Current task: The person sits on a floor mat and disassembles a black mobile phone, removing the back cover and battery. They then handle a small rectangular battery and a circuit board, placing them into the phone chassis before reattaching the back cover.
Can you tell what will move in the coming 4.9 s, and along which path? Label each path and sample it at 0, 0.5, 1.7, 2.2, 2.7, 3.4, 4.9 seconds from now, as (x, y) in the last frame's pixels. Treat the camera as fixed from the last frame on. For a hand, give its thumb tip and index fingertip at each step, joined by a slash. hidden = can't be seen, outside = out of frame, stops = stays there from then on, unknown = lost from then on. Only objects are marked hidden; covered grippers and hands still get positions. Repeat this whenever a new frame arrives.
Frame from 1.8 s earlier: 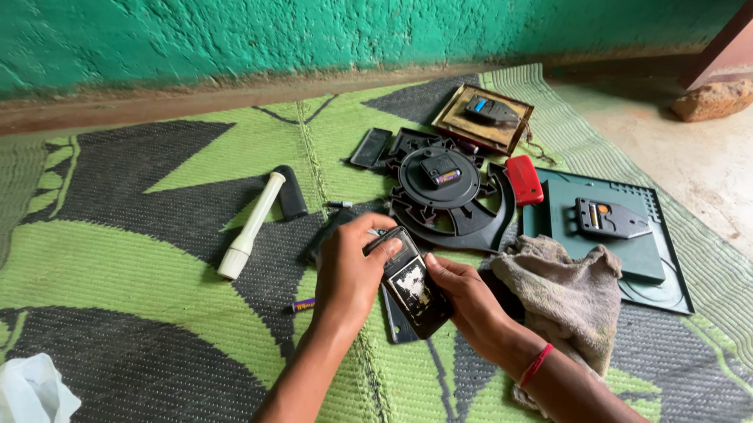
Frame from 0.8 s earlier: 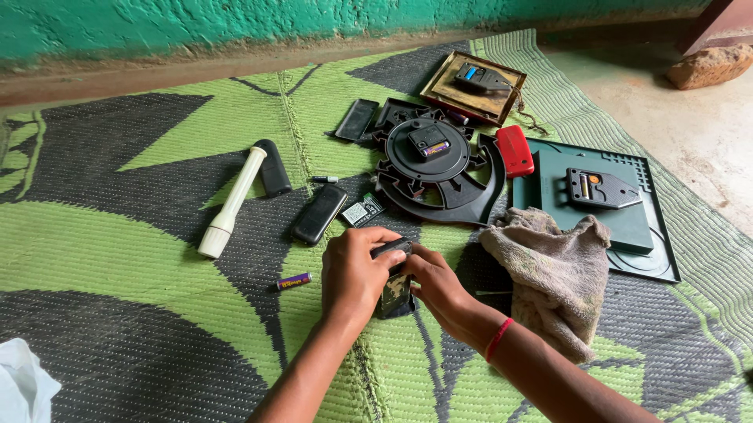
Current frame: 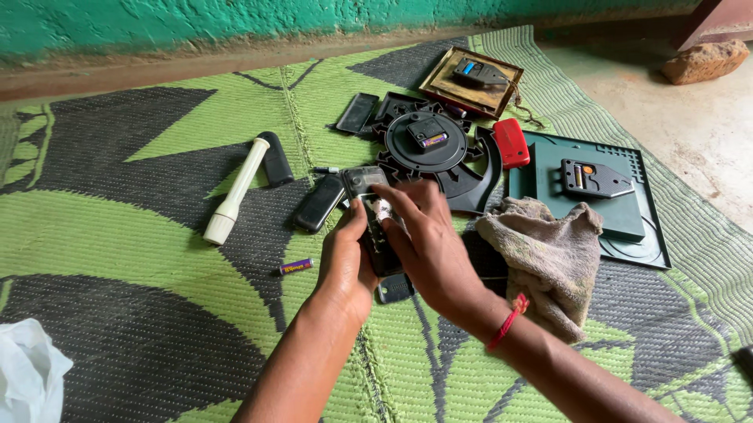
black mobile phone: (374, 221) (386, 228) (411, 248) (410, 230) (359, 266) (354, 260) (381, 253)
worn phone battery with peeling white label: (379, 223) hidden (410, 255) (423, 225) (450, 274) (452, 267) (452, 267)
black phone battery with printed label: (359, 202) (359, 202) (359, 202) (359, 202) (359, 202) (355, 194) (441, 221)
left hand: (356, 200)/(375, 198) (371, 196)/(391, 202) (378, 195)/(416, 204) (369, 191)/(414, 197) (331, 235)/(373, 246) (325, 231)/(366, 241) (348, 218)/(389, 226)
right hand: (384, 222)/(379, 182) (393, 235)/(408, 221) (400, 211)/(413, 200) (399, 208)/(426, 179) (433, 255)/(436, 251) (374, 210)/(354, 182) (442, 227)/(436, 206)

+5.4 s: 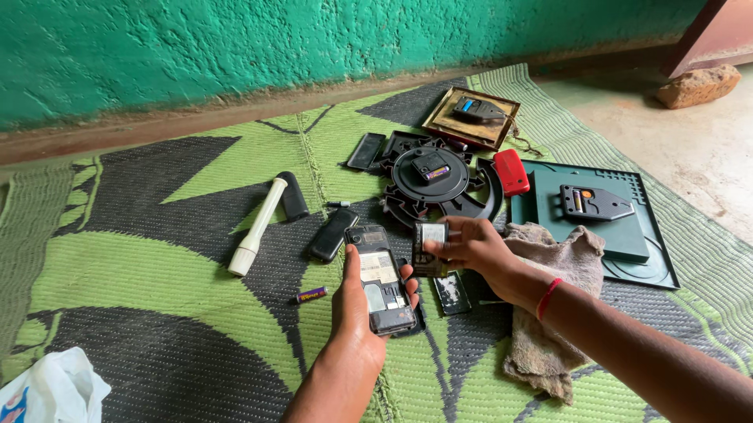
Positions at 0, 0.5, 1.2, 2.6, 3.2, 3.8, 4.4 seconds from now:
black mobile phone: (380, 280) (384, 276) (395, 277) (367, 271) (386, 274) (383, 255) (384, 265)
black phone battery with printed label: (431, 249) (433, 244) (429, 214) (411, 247) (418, 246) (391, 254) (387, 267)
left hand: (348, 249)/(387, 256) (355, 243)/(393, 252) (377, 242)/(412, 259) (384, 263)/(382, 256) (355, 242)/(396, 248) (349, 232)/(390, 238) (355, 226)/(404, 244)
right hand: (428, 243)/(426, 243) (422, 235)/(426, 220) (423, 217)/(412, 202) (417, 229)/(409, 210) (412, 229)/(408, 222) (384, 246)/(381, 219) (391, 258)/(382, 234)

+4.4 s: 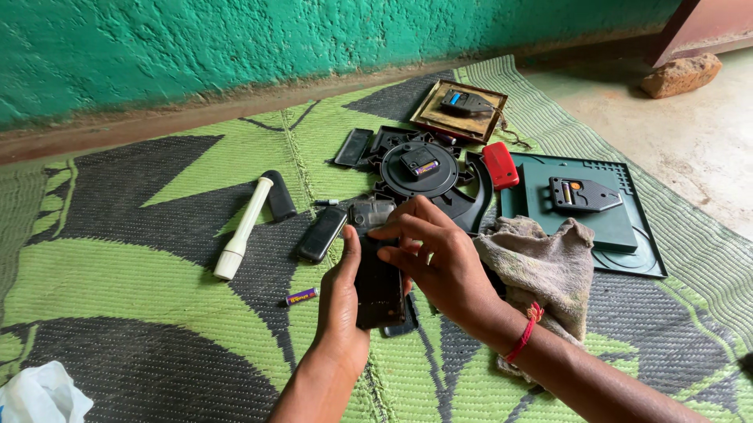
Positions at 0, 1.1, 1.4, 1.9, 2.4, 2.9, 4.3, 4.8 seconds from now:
black mobile phone: (376, 264) (386, 267) (385, 269) (385, 270) (374, 255) (381, 250) (388, 250) (388, 266)
black phone battery with printed label: (379, 268) (389, 276) (387, 278) (386, 271) (393, 260) (389, 254) (393, 251) (393, 271)
left hand: (346, 225)/(397, 242) (358, 243)/(395, 252) (361, 245)/(399, 257) (345, 246)/(387, 252) (356, 249)/(381, 246) (356, 242)/(381, 244) (361, 241)/(390, 249) (367, 234)/(402, 260)
right hand: (384, 256)/(374, 233) (391, 237)/(379, 235) (389, 238)/(378, 240) (392, 234)/(386, 230) (386, 244)/(398, 220) (379, 251)/(397, 215) (377, 252)/(406, 224) (394, 257)/(412, 241)

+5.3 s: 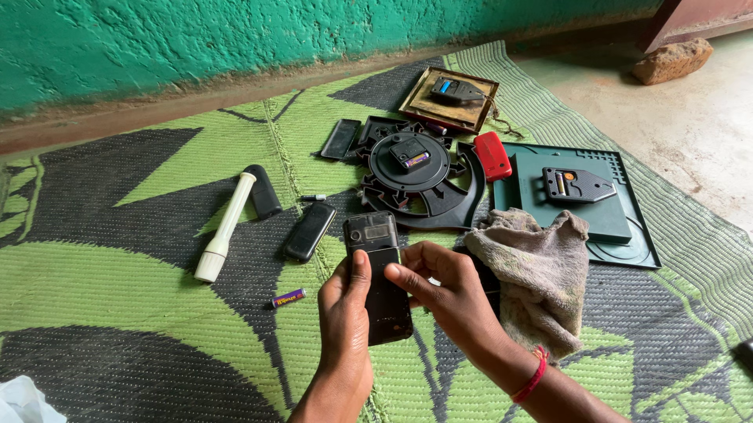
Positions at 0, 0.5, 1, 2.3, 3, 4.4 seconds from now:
black mobile phone: (379, 278) (378, 277) (379, 279) (390, 281) (394, 270) (393, 268)
black phone battery with printed label: (384, 282) (383, 285) (388, 290) (392, 285) (403, 272) (408, 268)
left hand: (358, 252)/(382, 259) (375, 257)/(384, 265) (375, 266)/(384, 268) (398, 278)/(395, 269) (375, 261)/(401, 262) (376, 259)/(398, 261)
right hand: (390, 268)/(396, 271) (388, 274)/(399, 276) (388, 286)/(404, 280) (394, 262)/(390, 255) (389, 280)/(406, 230) (408, 286)/(409, 231)

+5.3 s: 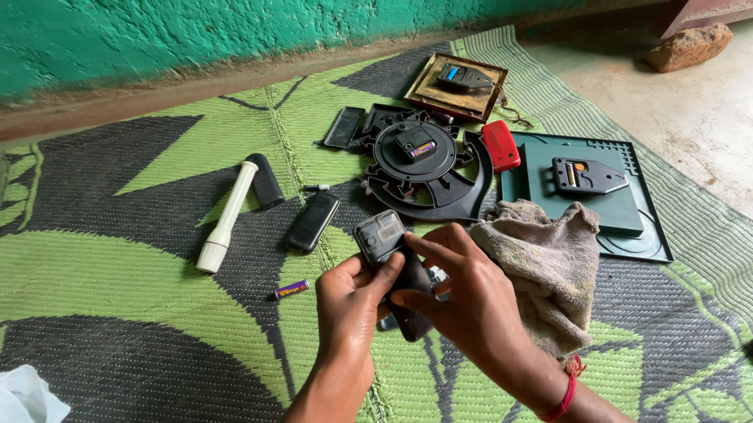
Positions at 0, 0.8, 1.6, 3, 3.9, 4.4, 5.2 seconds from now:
black mobile phone: (398, 275) (409, 273) (419, 287) (406, 266) (411, 266) (414, 267) (413, 275)
black phone battery with printed label: (407, 280) (415, 285) (422, 288) (421, 266) (417, 267) (419, 271) (418, 275)
left hand: (397, 255)/(402, 264) (407, 257)/(413, 247) (392, 255)/(407, 267) (378, 250)/(403, 244) (382, 246)/(406, 243) (384, 245)/(412, 247) (393, 256)/(411, 253)
right hand: (404, 299)/(404, 231) (413, 256)/(410, 240) (426, 248)/(415, 261) (410, 268)/(426, 228) (404, 272)/(418, 226) (405, 271)/(419, 229) (409, 285)/(421, 240)

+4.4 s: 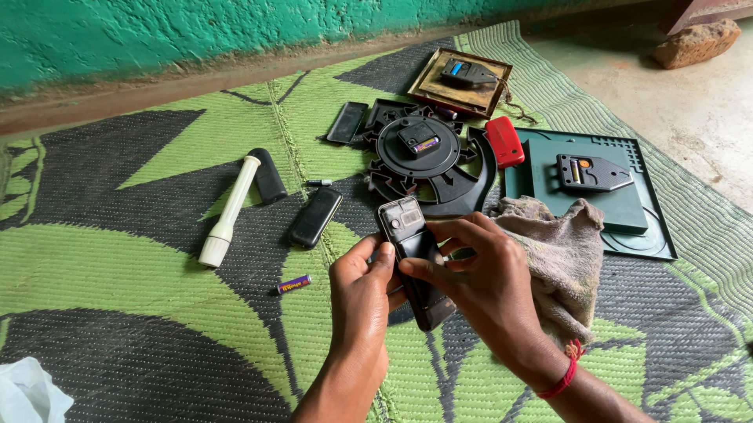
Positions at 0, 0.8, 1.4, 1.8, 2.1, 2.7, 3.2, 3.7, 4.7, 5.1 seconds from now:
black mobile phone: (416, 263) (415, 271) (417, 268) (414, 267) (418, 270) (412, 278) (418, 281) (415, 282) (399, 241) (354, 254)
black phone battery with printed label: (421, 267) (420, 271) (422, 269) (421, 269) (425, 271) (421, 282) (423, 290) (422, 294) (402, 245) (356, 256)
left hand: (386, 241)/(414, 243) (395, 252)/(413, 249) (394, 252)/(417, 255) (391, 249)/(415, 248) (409, 244)/(421, 255) (413, 263)/(416, 261) (412, 262)/(419, 258) (410, 267)/(414, 258) (365, 215)/(370, 226) (326, 232)/(324, 233)
right hand: (407, 268)/(422, 225) (411, 281)/(423, 237) (408, 276)/(431, 232) (406, 277)/(428, 237) (410, 284)/(426, 241) (408, 299)/(429, 250) (429, 261)/(412, 254) (426, 265)/(417, 266) (402, 197)/(398, 212) (369, 215)/(361, 219)

